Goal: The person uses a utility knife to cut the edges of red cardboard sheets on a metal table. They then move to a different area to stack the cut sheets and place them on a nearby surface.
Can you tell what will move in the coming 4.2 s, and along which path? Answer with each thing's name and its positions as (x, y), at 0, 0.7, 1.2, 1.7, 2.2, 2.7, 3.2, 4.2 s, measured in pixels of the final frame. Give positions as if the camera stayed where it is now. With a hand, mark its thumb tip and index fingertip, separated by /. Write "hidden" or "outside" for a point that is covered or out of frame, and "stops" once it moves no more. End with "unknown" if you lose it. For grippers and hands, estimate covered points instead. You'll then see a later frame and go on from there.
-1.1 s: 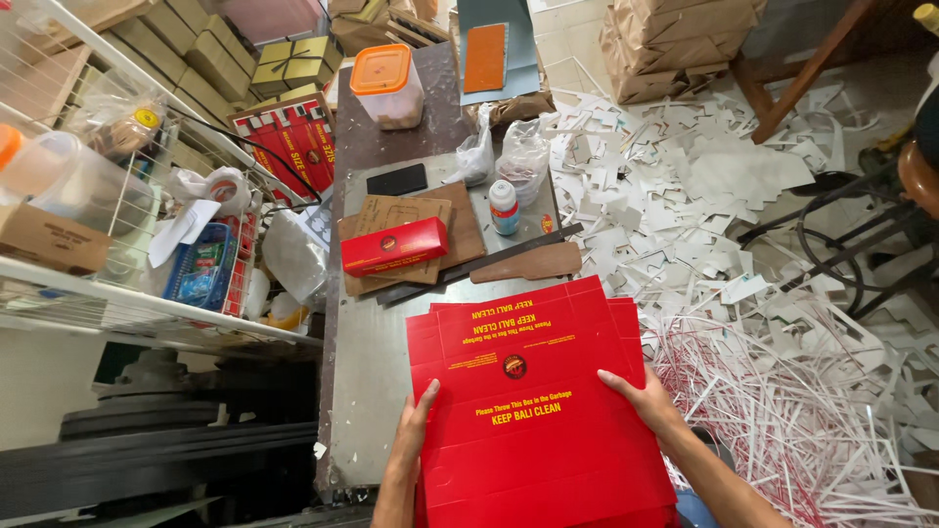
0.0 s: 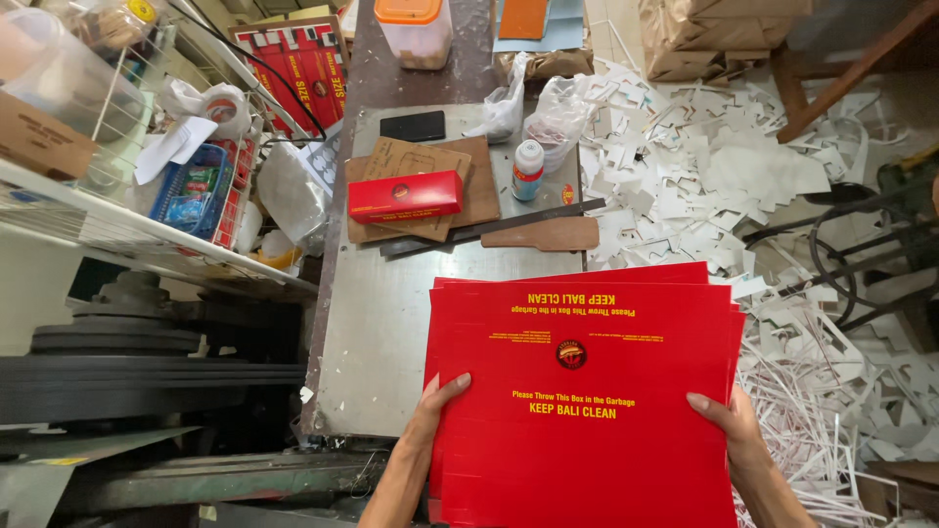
stack of red printed cardboard sheets: (581, 399) (559, 355) (550, 371) (540, 331) (545, 344) (540, 332) (540, 323) (553, 334)
left hand: (470, 384)/(483, 369) (445, 407)/(434, 367) (455, 420)/(426, 369) (447, 407)/(397, 327) (436, 442)/(384, 313) (352, 349)/(378, 286) (359, 351)/(401, 322) (364, 407)/(393, 305)
right hand: (693, 405)/(679, 377) (668, 391)/(671, 355) (664, 405)/(684, 358) (639, 379)/(667, 316) (707, 329)/(672, 309) (738, 276)/(661, 236) (753, 310)/(673, 256) (789, 348)/(718, 253)

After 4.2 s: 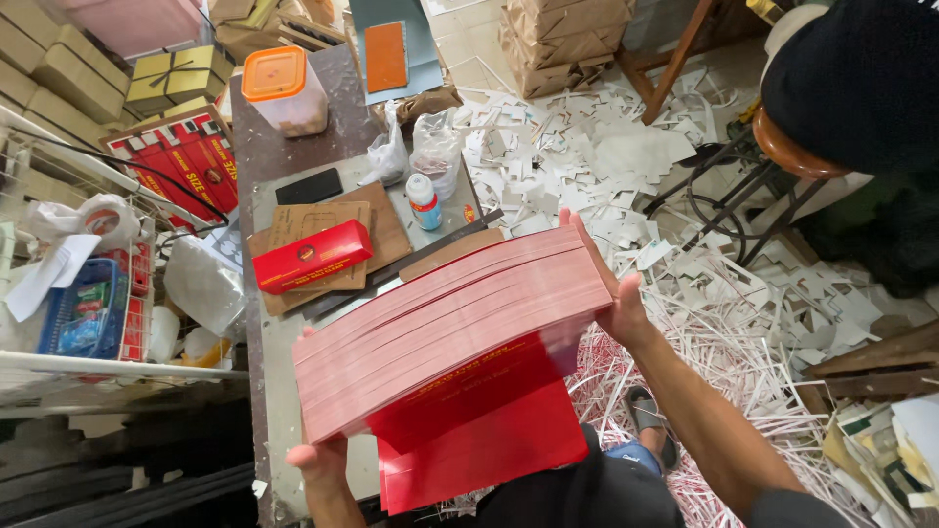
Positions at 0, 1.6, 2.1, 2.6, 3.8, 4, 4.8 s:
stack of red printed cardboard sheets: (458, 337) (587, 336) (798, 432) outside outside outside outside
right hand: (639, 286)/(574, 226) (641, 389)/(670, 320) outside outside outside outside outside

